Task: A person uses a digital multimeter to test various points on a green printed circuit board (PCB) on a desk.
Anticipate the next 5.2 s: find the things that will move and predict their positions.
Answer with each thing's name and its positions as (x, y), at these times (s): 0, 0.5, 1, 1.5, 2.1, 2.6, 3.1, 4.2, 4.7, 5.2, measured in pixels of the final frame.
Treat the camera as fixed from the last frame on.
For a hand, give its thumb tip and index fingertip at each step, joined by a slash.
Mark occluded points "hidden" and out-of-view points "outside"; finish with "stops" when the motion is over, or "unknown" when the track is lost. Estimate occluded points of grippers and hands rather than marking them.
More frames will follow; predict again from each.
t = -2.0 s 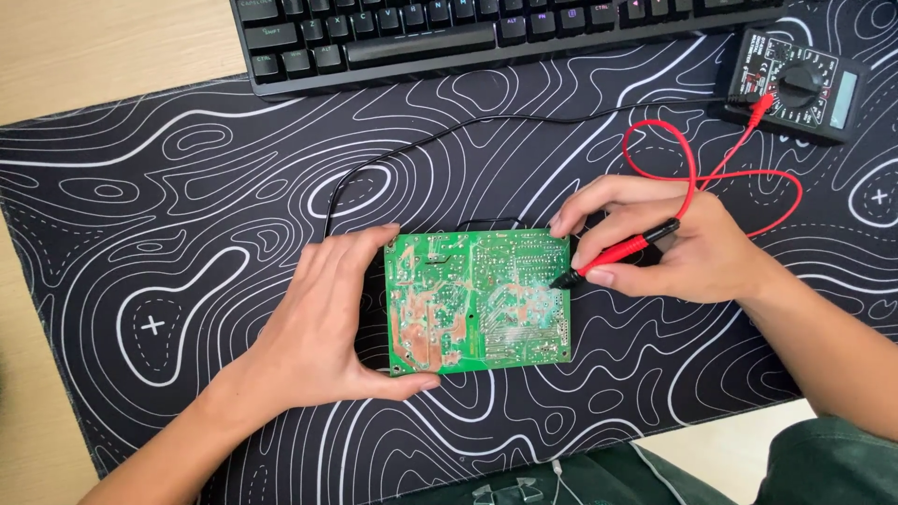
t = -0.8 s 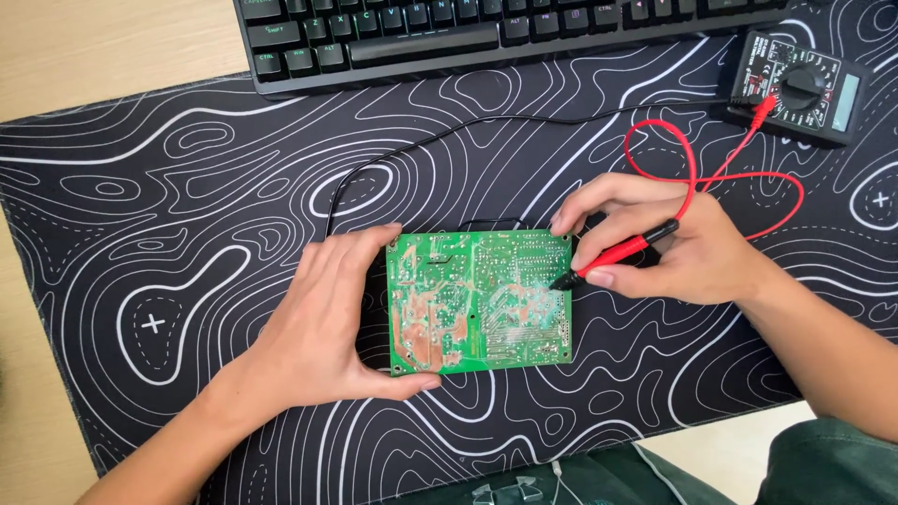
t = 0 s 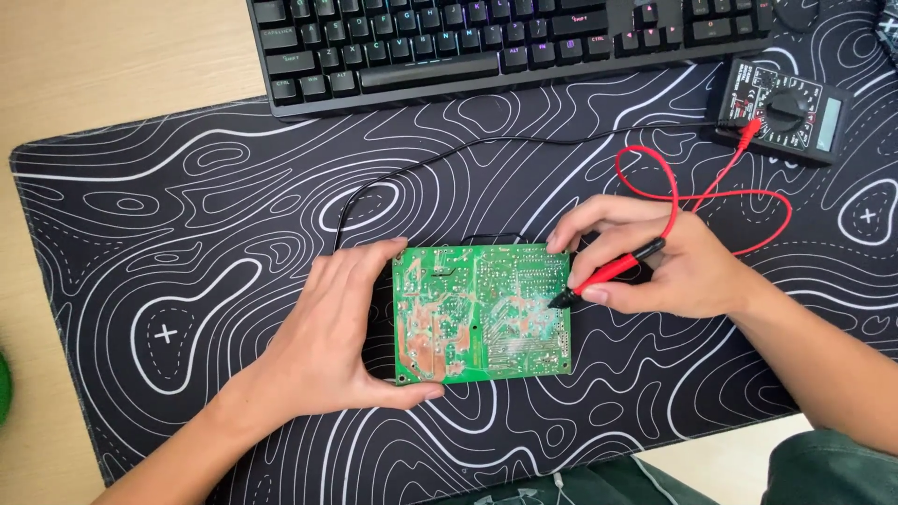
right hand: (584, 293)/(574, 290) (587, 283)/(577, 279) (583, 294)/(573, 291) (584, 287)/(574, 283) (583, 288)/(574, 287) (578, 288)/(568, 283) (582, 285)/(572, 285) (582, 274)/(576, 272) (582, 283)/(573, 281) (583, 275)/(576, 271)

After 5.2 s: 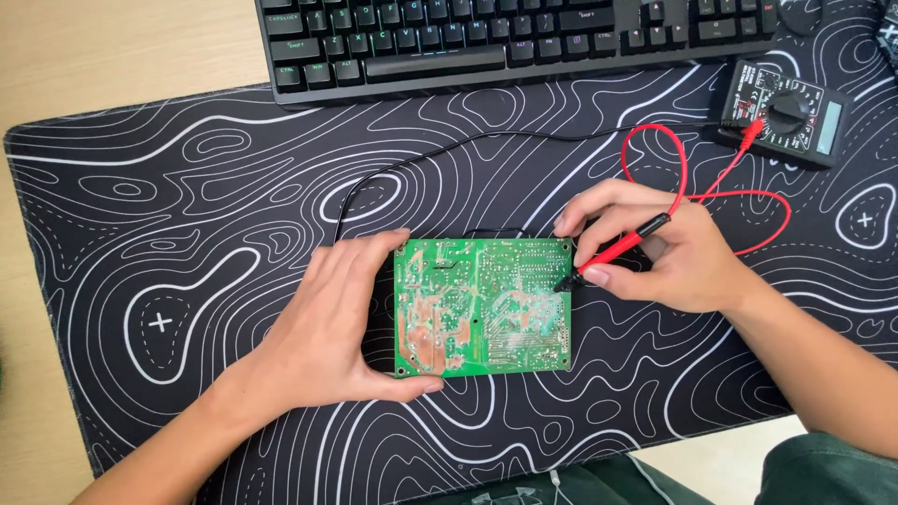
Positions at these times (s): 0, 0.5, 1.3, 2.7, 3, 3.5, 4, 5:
red multimeter test probe: (613, 251) (607, 262) (616, 257) (620, 306) (623, 314) (617, 338) (623, 329) (631, 317)
right hand: (584, 270)/(578, 266) (579, 282)/(572, 279) (598, 267)/(571, 253) (674, 319)/(633, 304) (670, 332)/(635, 310) (654, 386)/(617, 333) (658, 363)/(625, 324) (600, 327)/(597, 306)

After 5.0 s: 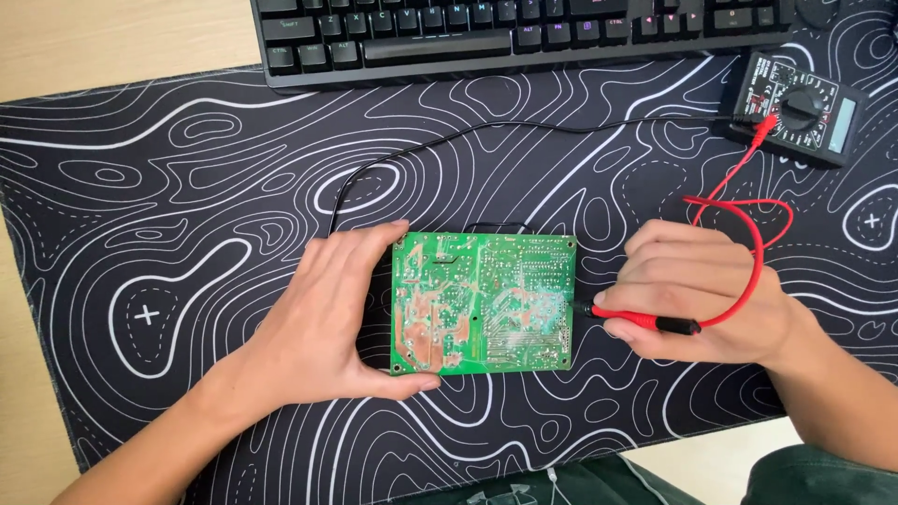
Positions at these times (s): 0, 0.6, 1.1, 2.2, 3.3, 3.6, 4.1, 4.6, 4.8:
red multimeter test probe: (636, 318) (629, 325) (629, 323) (633, 316) (633, 305) (632, 301) (621, 306) stops
right hand: (603, 328)/(600, 306) (590, 329)/(590, 309) (577, 322)/(584, 308) (580, 323)/(590, 317) (593, 322)/(588, 305) (592, 316)/(585, 300) (583, 320)/(572, 302) (579, 317)/(571, 304) (576, 312)/(567, 298)

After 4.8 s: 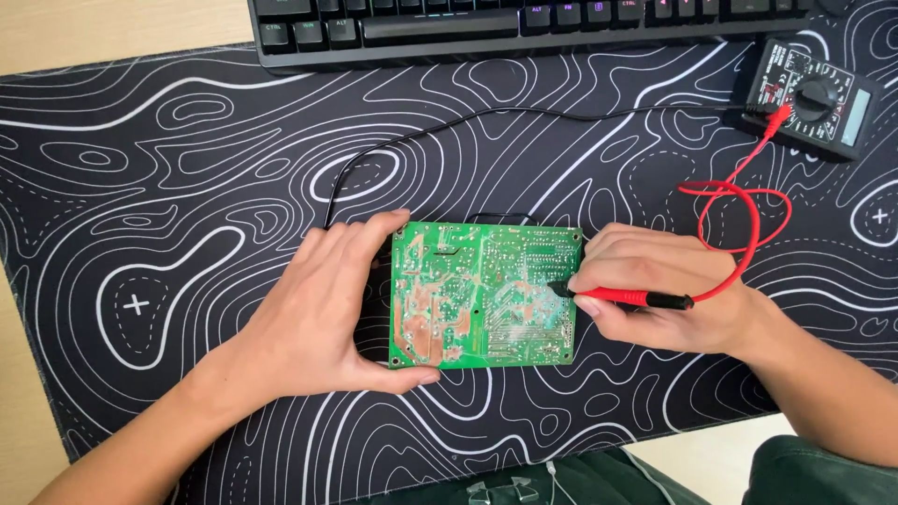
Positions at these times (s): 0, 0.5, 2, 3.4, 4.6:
red multimeter test probe: (623, 296) (624, 297) (622, 281) (624, 274) (624, 272)

